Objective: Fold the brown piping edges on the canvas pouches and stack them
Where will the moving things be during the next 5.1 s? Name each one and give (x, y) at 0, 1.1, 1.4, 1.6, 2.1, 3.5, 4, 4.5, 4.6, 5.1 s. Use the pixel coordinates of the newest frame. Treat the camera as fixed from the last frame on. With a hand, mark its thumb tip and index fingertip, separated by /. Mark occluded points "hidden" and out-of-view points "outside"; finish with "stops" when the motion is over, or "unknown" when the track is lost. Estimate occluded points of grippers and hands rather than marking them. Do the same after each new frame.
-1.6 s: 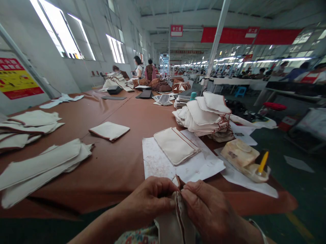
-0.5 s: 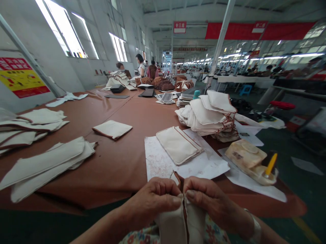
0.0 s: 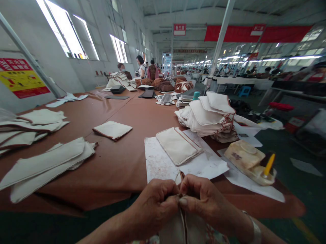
cream canvas pouch with brown piping: (181, 222) (184, 225) (185, 226) (183, 227) (186, 231) (172, 236) (182, 227) (181, 225) (180, 224) (191, 226)
left hand: (178, 200)/(176, 210) (188, 209)/(179, 219) (188, 210)/(177, 220) (186, 211)/(177, 221) (182, 206)/(172, 218) (160, 227)/(160, 215) (189, 209)/(185, 202) (191, 205)/(184, 203) (191, 205)/(184, 204) (192, 222)/(188, 220)
right hand: (180, 202)/(185, 200) (194, 201)/(188, 203) (188, 205)/(194, 222) (189, 214)/(198, 227) (193, 219)/(201, 228) (187, 229)/(191, 227) (190, 193)/(190, 201) (194, 202)/(188, 205) (193, 203)/(187, 206) (193, 199)/(194, 202)

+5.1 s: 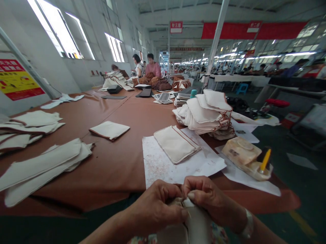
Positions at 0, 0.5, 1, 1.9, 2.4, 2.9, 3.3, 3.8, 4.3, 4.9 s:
cream canvas pouch with brown piping: (186, 224) (183, 229) (189, 239) (183, 229) (182, 226) (184, 231) (188, 223) (186, 231) (184, 225) (184, 226)
left hand: (187, 219)/(183, 218) (183, 215)/(185, 221) (189, 224)/(196, 232) (183, 221)/(186, 221) (180, 215)/(181, 216) (183, 227)/(185, 230) (188, 230)/(187, 223) (185, 227)/(188, 227) (188, 214)/(185, 209) (180, 205)/(182, 214)
right hand: (188, 197)/(189, 200) (191, 207)/(182, 209) (187, 205)/(189, 211) (189, 204)/(187, 212) (189, 203)/(181, 203) (193, 207)/(188, 213) (193, 184)/(191, 189) (191, 202)/(189, 211) (186, 192)/(191, 201) (183, 200)/(187, 204)

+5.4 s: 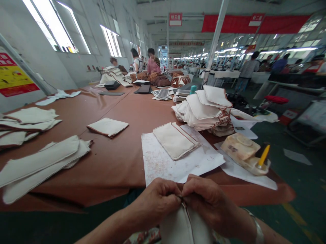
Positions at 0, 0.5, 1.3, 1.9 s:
left hand: (181, 205)/(183, 212) (191, 199)/(180, 215) (186, 201)/(178, 212) (188, 212)/(176, 218)
right hand: (188, 198)/(186, 204) (194, 204)/(190, 213) (190, 201)/(196, 208) (188, 202)/(197, 212)

